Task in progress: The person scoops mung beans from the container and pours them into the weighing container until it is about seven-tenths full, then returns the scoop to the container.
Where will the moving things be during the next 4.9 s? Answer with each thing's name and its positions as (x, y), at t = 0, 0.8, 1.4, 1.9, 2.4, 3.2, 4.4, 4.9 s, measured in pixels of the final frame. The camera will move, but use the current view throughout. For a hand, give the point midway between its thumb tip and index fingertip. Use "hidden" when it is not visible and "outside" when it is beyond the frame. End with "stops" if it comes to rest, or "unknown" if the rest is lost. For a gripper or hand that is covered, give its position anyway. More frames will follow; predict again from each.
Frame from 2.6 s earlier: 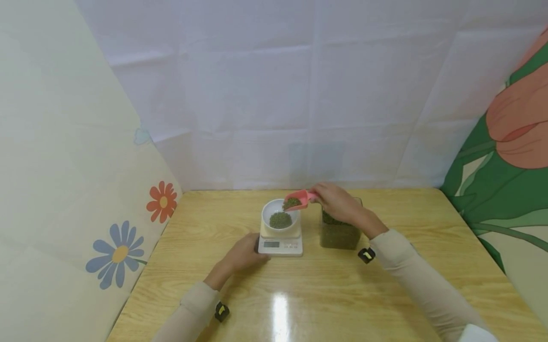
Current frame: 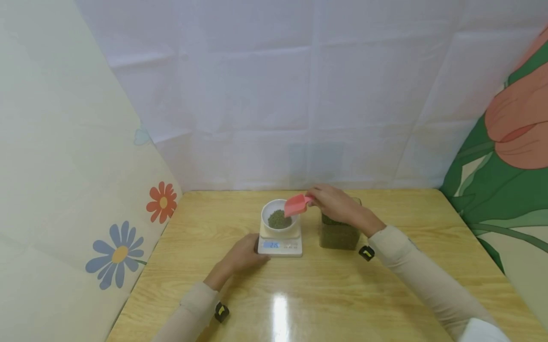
pink plastic scoop: (298, 204) (304, 203) (314, 199) (325, 196) (332, 196) (343, 198) (350, 209) (349, 211)
right hand: (310, 203) (318, 201) (329, 198) (341, 196) (350, 195) (361, 196) (364, 207) (361, 212)

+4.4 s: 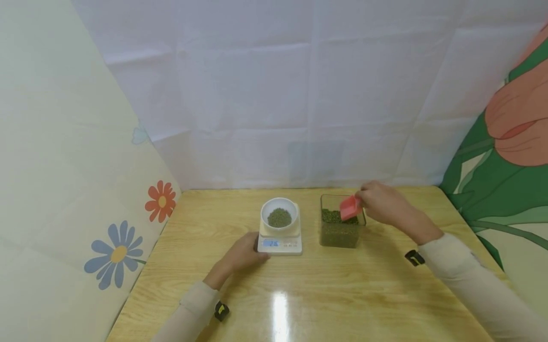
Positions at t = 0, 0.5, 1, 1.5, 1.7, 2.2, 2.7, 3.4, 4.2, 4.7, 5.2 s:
pink plastic scoop: (350, 207) (349, 209) (347, 211) (345, 211) (344, 212) (343, 212) stops
right hand: (364, 205) (361, 210) (358, 212) (358, 212) (357, 214) (356, 215) (353, 215) stops

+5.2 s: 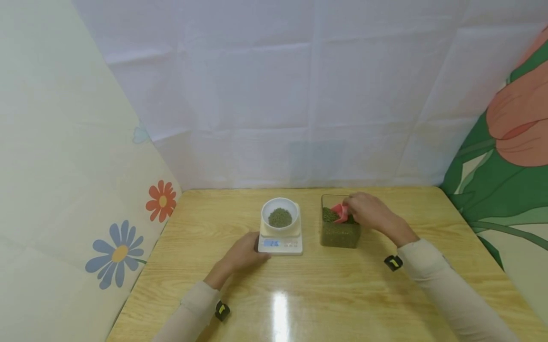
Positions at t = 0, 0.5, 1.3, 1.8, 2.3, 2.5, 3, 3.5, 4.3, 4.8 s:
pink plastic scoop: (339, 212) (338, 212) (337, 210) (337, 209) (337, 207) (338, 207) (339, 205) (340, 204) stops
right hand: (352, 212) (350, 211) (348, 207) (349, 206) (351, 204) (352, 204) (355, 203) (357, 202) stops

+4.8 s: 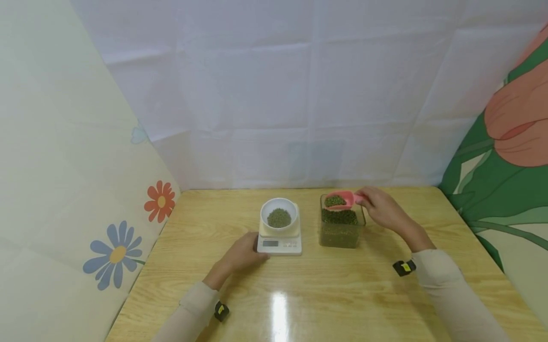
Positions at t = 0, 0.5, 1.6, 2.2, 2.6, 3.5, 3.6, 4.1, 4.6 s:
pink plastic scoop: (342, 200) (341, 198) (333, 190) (327, 188) (323, 187) (315, 188) (313, 187) (309, 190) (304, 191)
right hand: (359, 200) (359, 197) (351, 190) (346, 188) (341, 186) (332, 187) (330, 187) (325, 190) (320, 191)

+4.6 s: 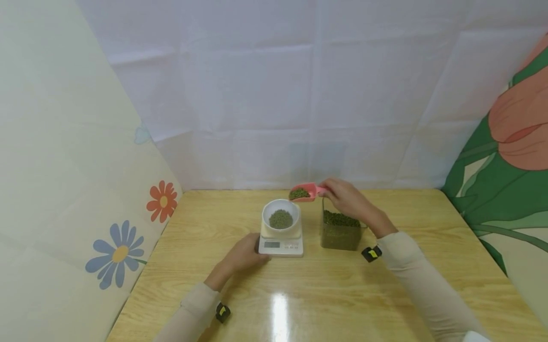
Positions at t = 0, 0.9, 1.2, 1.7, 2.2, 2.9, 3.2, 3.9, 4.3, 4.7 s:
pink plastic scoop: (306, 193) (301, 195) (301, 196) (301, 199) (299, 200) (299, 201) stops
right hand: (322, 193) (316, 195) (315, 196) (315, 198) (312, 200) stops

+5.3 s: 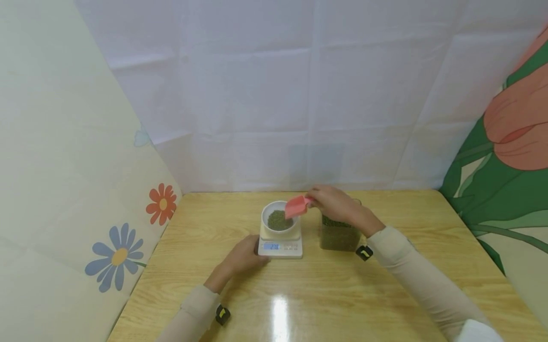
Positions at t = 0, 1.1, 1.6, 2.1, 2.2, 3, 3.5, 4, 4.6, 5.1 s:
pink plastic scoop: (298, 206) (301, 205) (306, 204) (315, 201) (318, 201) (331, 198) (337, 197) (345, 201) (347, 207) (346, 212)
right hand: (309, 204) (314, 203) (321, 202) (331, 199) (333, 199) (347, 197) (355, 196) (360, 200) (360, 205) (358, 209)

